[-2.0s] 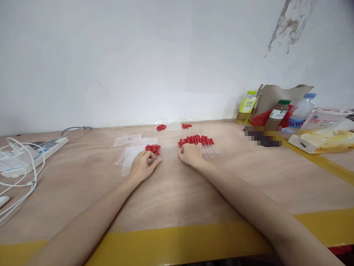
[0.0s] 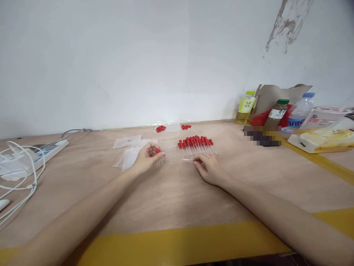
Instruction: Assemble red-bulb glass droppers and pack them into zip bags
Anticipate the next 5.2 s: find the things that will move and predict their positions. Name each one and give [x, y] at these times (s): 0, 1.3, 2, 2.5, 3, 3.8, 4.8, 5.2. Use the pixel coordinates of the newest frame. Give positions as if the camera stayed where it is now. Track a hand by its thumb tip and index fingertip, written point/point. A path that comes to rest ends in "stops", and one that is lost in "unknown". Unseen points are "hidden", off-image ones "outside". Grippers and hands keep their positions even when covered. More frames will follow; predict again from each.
clear glass dropper tube: [189, 160] [183, 172] [184, 175] [182, 174] [195, 155] [182, 154] stops
red rubber bulb: [159, 151] [173, 172] [171, 176] [176, 172] [188, 145] [181, 146] stops
clear glass dropper tube: hidden hidden hidden hidden hidden hidden [176, 149] [200, 149]
left hand: [165, 153]/[158, 150] [175, 174]/[178, 174] [178, 178]/[178, 179] [175, 174]/[180, 170] [176, 181]/[183, 172] [176, 182]/[182, 173] [174, 179]/[179, 173] [154, 151]/[151, 152]
right hand: [197, 163]/[193, 163] [191, 171]/[189, 173] [189, 173]/[192, 179] [186, 175]/[190, 183] [192, 152]/[198, 160] [180, 148]/[186, 153] [176, 149]/[178, 149] [204, 153]/[204, 155]

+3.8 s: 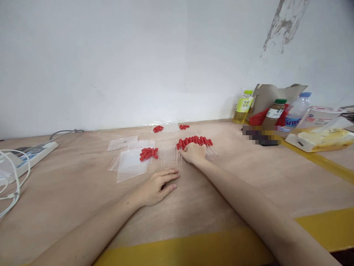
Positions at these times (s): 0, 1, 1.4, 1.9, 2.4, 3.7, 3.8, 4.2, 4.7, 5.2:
clear glass dropper tube: hidden [174, 151] [200, 150] [195, 159] [191, 164] [182, 172] [182, 173] [183, 177] [184, 182] [189, 178]
red rubber bulb: hidden hidden [145, 154] [147, 152] [169, 174] [171, 172] [172, 174] [175, 180] [175, 184] [179, 174]
left hand: [176, 186]/[182, 175] [174, 182]/[179, 176] [151, 153]/[148, 154] [152, 151]/[149, 154] [171, 177]/[174, 171] [175, 174]/[177, 172] [175, 175]/[178, 174] [177, 180]/[181, 183] [179, 186]/[181, 186] [172, 178]/[177, 166]
right hand: [179, 150]/[185, 154] [175, 150]/[177, 150] [205, 154]/[205, 156] [201, 163]/[201, 164] [199, 166]/[194, 164] [191, 174]/[184, 171] [191, 174]/[184, 172] [192, 174]/[185, 175] [188, 181]/[191, 187] [193, 178]/[193, 183]

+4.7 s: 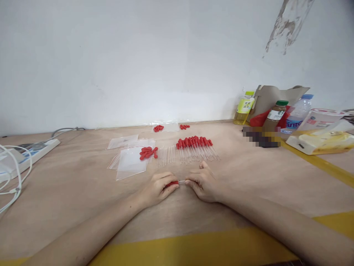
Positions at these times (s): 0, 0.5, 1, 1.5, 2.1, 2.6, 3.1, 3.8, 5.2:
clear glass dropper tube: [183, 182] [188, 178] [187, 150] [179, 153] hidden hidden hidden hidden hidden
red rubber bulb: [173, 183] [178, 174] [184, 140] [178, 146] stops
clear glass dropper tube: hidden hidden hidden hidden [173, 153] [191, 159] [189, 163] [183, 169] [182, 176]
red rubber bulb: hidden hidden hidden hidden hidden [153, 152] [163, 164] [170, 169] [172, 178]
left hand: [177, 185]/[179, 186] [171, 178]/[176, 165] [174, 187]/[182, 178] [174, 186]/[182, 177] [174, 186]/[180, 180] [159, 154]/[152, 157] [161, 166]/[158, 166] [172, 170]/[172, 169] [176, 179]/[176, 179]
right hand: [187, 180]/[190, 187] [192, 178]/[191, 183] [185, 146]/[189, 151] [176, 152]/[179, 152] [174, 153]/[177, 154] [196, 160]/[195, 160] [196, 164]/[193, 164] [191, 169]/[188, 169] [186, 174]/[186, 179]

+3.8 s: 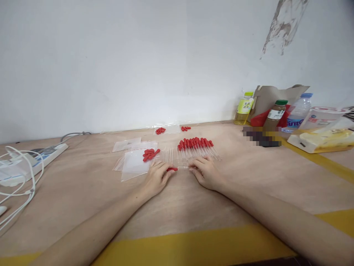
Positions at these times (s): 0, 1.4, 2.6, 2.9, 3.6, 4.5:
clear glass dropper tube: [184, 168] [183, 175] [175, 155] stops
red rubber bulb: [173, 169] [174, 177] [174, 148] stops
clear glass dropper tube: hidden hidden hidden hidden [186, 147] [186, 167]
red rubber bulb: hidden hidden hidden hidden [148, 156] [172, 171]
left hand: [174, 170]/[175, 169] [178, 178]/[178, 179] [167, 173]/[165, 175] [154, 161]/[152, 160] [152, 156]/[153, 155] [174, 172]/[176, 166]
right hand: [193, 169]/[190, 169] [188, 174]/[188, 179] [175, 151]/[179, 154] [178, 151]/[181, 153] [188, 148]/[189, 149] [193, 168]/[189, 167]

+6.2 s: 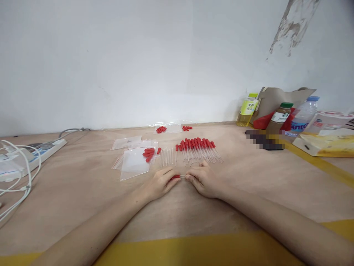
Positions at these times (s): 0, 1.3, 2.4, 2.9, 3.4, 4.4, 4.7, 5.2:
clear glass dropper tube: [184, 177] [176, 155] [178, 156] [178, 156] hidden hidden hidden hidden
red rubber bulb: [175, 177] [176, 148] [177, 148] [177, 148] [177, 148] [177, 148] [177, 148] hidden
clear glass dropper tube: hidden [172, 156] [191, 163] [186, 169] [185, 173] [184, 179] [182, 182] [184, 155]
red rubber bulb: hidden [146, 155] [175, 170] [175, 171] [176, 174] [176, 180] [174, 182] [183, 146]
left hand: [179, 179]/[181, 178] [149, 158]/[147, 159] [175, 173]/[179, 170] [177, 175]/[179, 171] [177, 175]/[181, 175] [178, 181]/[180, 179] [177, 183]/[179, 181] [153, 159]/[151, 155]
right hand: [188, 177]/[188, 181] [172, 154]/[176, 154] [199, 166]/[194, 165] [195, 173]/[191, 173] [193, 175]/[188, 175] [187, 176]/[189, 184] [187, 182]/[188, 185] [183, 148]/[186, 155]

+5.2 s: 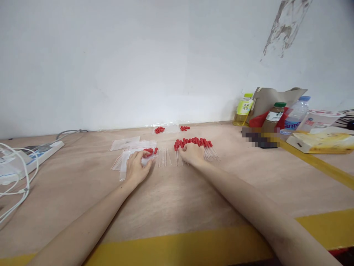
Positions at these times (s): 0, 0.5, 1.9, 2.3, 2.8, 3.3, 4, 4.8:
red rubber bulb: [180, 146] [173, 147] stops
clear glass dropper tube: hidden hidden [190, 160] [183, 166] [181, 170] [181, 174] [182, 176] [183, 148]
red rubber bulb: hidden [145, 155] [150, 155] [171, 168] [171, 170] [173, 174] [173, 176] [180, 141]
left hand: [151, 160]/[149, 155] [148, 157]/[147, 153] [153, 157]/[156, 154] [172, 170]/[174, 168] [173, 170]/[173, 173] [175, 175]/[177, 177] [176, 178]/[178, 179] [148, 157]/[148, 154]
right hand: [181, 148]/[184, 154] [174, 150]/[180, 152] [197, 161]/[192, 160] [191, 169]/[188, 169] [188, 171]/[186, 174] [188, 172]/[187, 176] [184, 176]/[186, 183] [181, 147]/[183, 150]

